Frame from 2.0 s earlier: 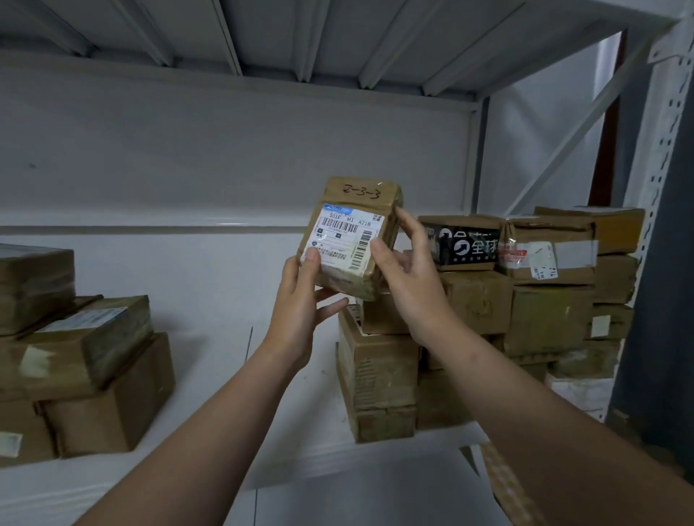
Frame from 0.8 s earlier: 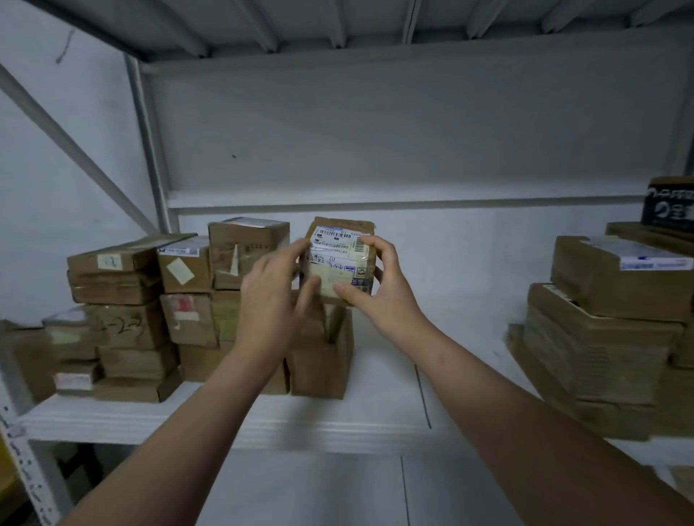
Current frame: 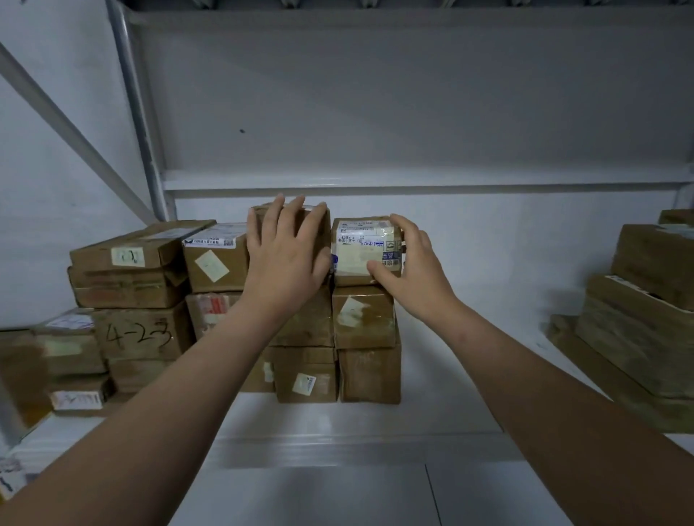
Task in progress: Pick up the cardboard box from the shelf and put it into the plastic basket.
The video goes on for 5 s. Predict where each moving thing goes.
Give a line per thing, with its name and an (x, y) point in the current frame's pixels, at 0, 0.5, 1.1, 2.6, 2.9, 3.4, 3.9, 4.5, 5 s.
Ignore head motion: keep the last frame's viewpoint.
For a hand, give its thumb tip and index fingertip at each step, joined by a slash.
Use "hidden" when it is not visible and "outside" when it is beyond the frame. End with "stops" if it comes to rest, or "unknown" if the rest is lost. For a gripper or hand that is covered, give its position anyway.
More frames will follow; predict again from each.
small taped cardboard box marked 2-3-3: (367, 251) (352, 245) stops
small cardboard box marked 2-1-5: (658, 264) (658, 264) (658, 264) outside outside outside outside hidden hidden
left hand: (325, 244)/(318, 200) (454, 270)/(446, 228) outside outside outside outside outside unknown
right hand: (371, 258)/(394, 210) (478, 267)/(476, 243) outside outside outside outside unknown

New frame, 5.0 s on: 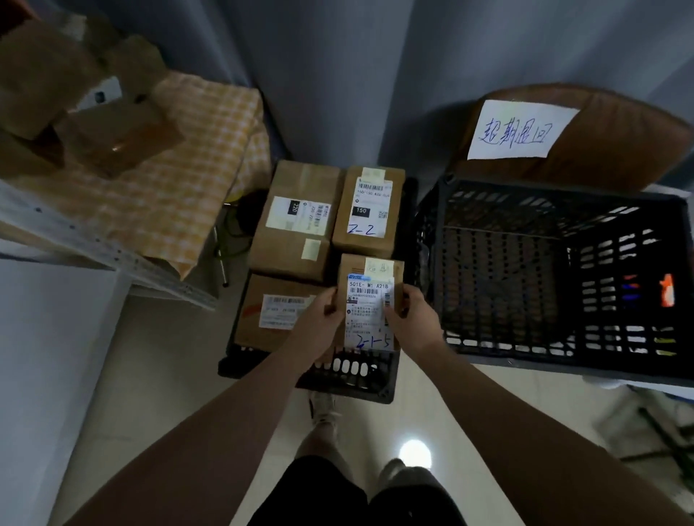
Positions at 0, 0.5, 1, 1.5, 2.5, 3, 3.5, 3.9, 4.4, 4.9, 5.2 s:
small cardboard box marked 2-1-5: (369, 304) (370, 292) (364, 290) (364, 290) hidden hidden hidden hidden hidden hidden hidden
left hand: (344, 303)/(341, 284) (345, 281)/(341, 259) (316, 284)/(306, 274) (217, 389)/(198, 357) unknown
right hand: (388, 304)/(398, 283) (391, 295)/(400, 269) (404, 286)/(404, 264) (326, 307)/(301, 267) unknown

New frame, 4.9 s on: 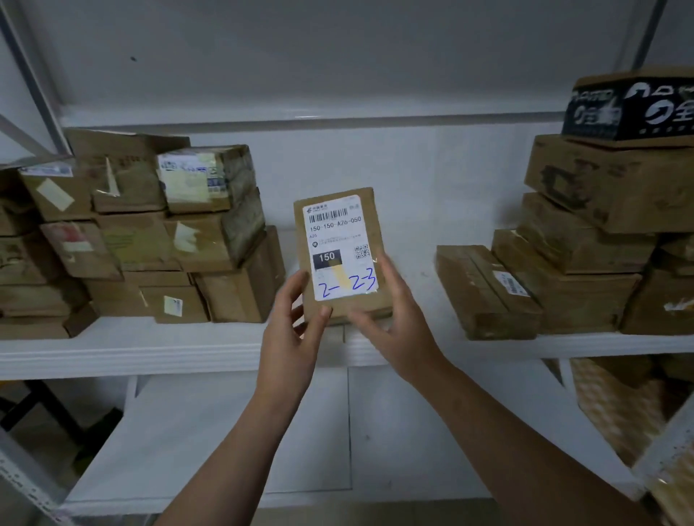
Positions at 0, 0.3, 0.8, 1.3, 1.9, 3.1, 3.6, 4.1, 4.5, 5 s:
cardboard box marked 2-2-3: (342, 256) (304, 284) (289, 267) (297, 267) stops
long flat cardboard box: (486, 289) (486, 289) (486, 289) (486, 289) (462, 290) (407, 273) (389, 255) (315, 211) (293, 231) (291, 229)
left hand: (326, 305)/(310, 269) (278, 289)/(288, 269) (267, 304)/(277, 273) (381, 314)/(385, 286) (477, 373)/(478, 317) (380, 305)/(346, 251) (406, 306)/(384, 258) (313, 265)/(332, 225) (283, 273)/(299, 239) (316, 259)/(307, 234)
right hand: (352, 309)/(375, 253) (323, 284)/(321, 261) (306, 287)/(314, 257) (434, 296)/(433, 277) (528, 347)/(516, 308) (482, 282)/(485, 236) (415, 240)/(419, 234) (340, 211)/(346, 206) (327, 239)/(324, 231) (341, 242)/(340, 231)

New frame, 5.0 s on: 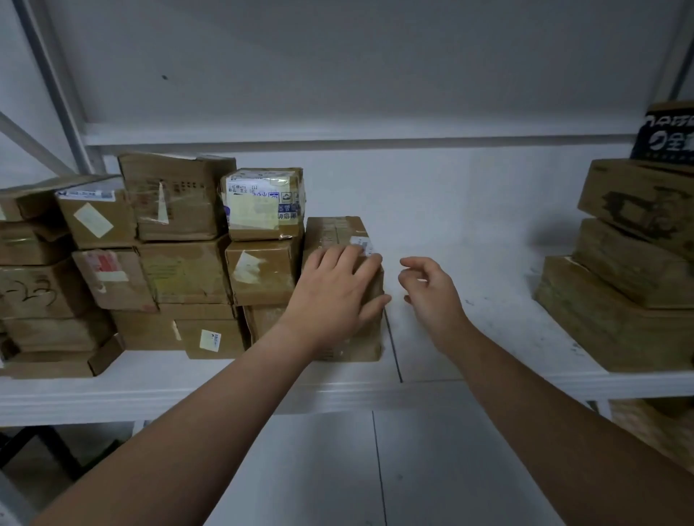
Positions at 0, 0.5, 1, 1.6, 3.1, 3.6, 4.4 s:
long flat cardboard box: (338, 255) (358, 260) stops
small box with black printed sides: (666, 134) (666, 134) outside outside outside outside (491, 134)
left hand: (386, 293)/(368, 264) (543, 221)/(543, 180) outside outside outside (669, 156)/(636, 98) (409, 210)/(395, 148)
right hand: (403, 272)/(399, 260) (637, 208)/(625, 186) outside outside outside outside (419, 217)/(436, 144)

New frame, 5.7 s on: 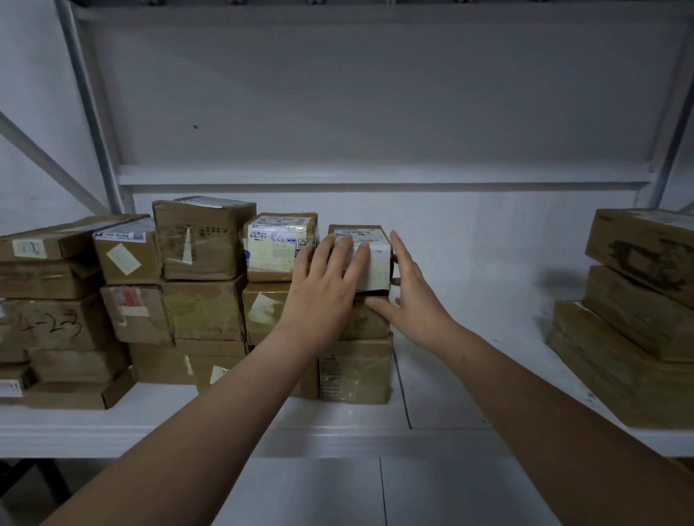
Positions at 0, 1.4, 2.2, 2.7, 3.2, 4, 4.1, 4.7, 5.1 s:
long cardboard box marked 4-1-22: (645, 252) (636, 260) (588, 245) (545, 225) (479, 312) (562, 435) (629, 484) hidden hidden
left hand: (352, 310)/(350, 251) outside outside outside/(625, 248) (509, 362)/(488, 329) outside/(561, 480) outside unknown
right hand: (366, 297)/(393, 229) outside outside outside (584, 358)/(552, 333) outside/(646, 510) outside unknown

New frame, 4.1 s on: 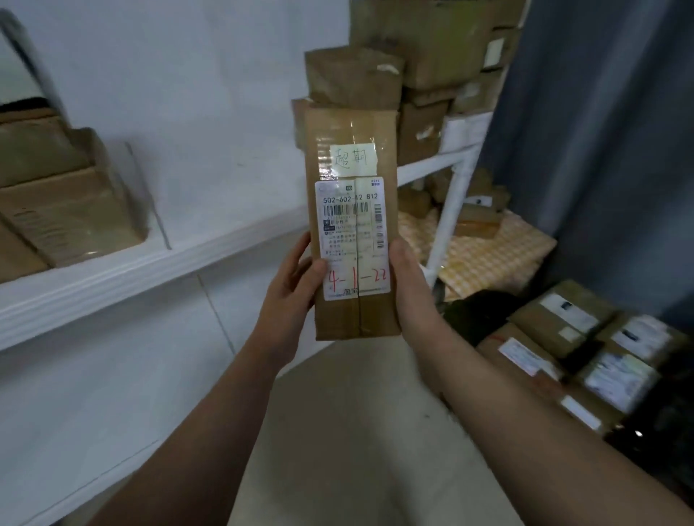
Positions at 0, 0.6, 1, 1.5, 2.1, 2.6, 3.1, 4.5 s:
long cardboard box marked 4-1-22: (354, 224) outside outside outside outside outside (683, 444) hidden
left hand: (327, 262)/(318, 232) (690, 427)/(647, 394) outside outside outside/(683, 396) outside/(687, 402) outside/(689, 393) (534, 203)/(514, 186)
right hand: (384, 233)/(370, 235) outside outside outside (692, 450)/outside (689, 463)/outside (687, 464)/(692, 440) (584, 202)/(567, 184)

